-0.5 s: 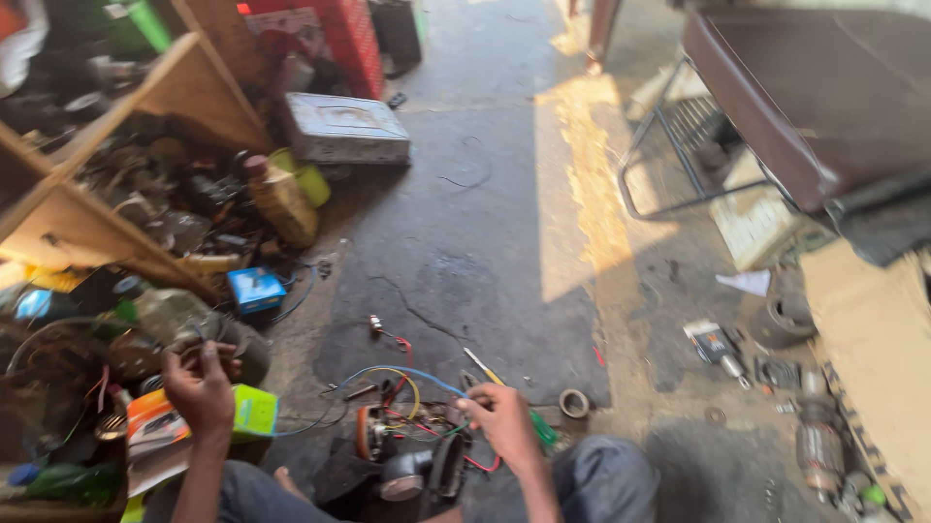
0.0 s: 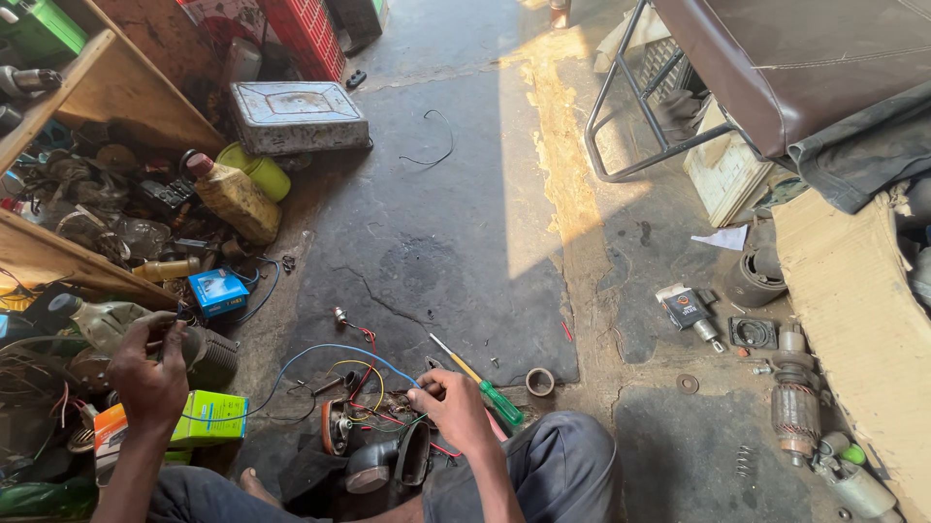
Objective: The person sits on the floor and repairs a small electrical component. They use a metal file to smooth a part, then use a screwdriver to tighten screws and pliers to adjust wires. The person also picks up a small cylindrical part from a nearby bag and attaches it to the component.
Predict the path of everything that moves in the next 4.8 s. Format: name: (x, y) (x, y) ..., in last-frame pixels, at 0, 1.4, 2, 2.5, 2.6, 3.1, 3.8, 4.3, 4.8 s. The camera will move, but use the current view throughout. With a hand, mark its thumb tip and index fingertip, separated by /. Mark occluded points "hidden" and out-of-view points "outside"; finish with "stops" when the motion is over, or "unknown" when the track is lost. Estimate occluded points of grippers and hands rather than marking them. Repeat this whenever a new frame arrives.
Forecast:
small dark cylindrical part: (164, 331) hidden (371, 408) (385, 396) (382, 396) (390, 398) (387, 395) (383, 392) (375, 402)
left hand: (177, 324)/(173, 322) (343, 405)/(321, 377) (384, 411)/(385, 416) (396, 390)/(381, 406) (395, 389)/(377, 404) (378, 380)/(369, 409) (377, 383)/(387, 403) (380, 380)/(388, 414) (377, 387)/(355, 399)
right hand: (412, 394)/(418, 390) (391, 387)/(409, 414) (380, 392)/(386, 422) (404, 375)/(397, 401) (403, 375)/(398, 401) (401, 375)/(398, 413) (397, 379)/(394, 420) (388, 395)/(386, 420) (372, 412)/(376, 409)

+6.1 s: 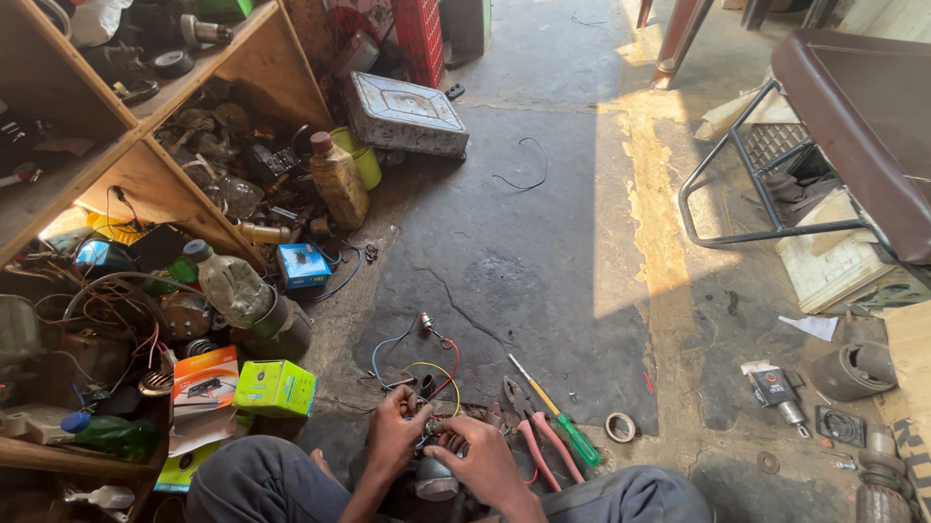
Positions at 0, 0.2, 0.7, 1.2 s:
right hand: (431, 448)/(440, 433) (432, 452)/(439, 435) (437, 438)/(446, 436) (460, 419)/(464, 453)

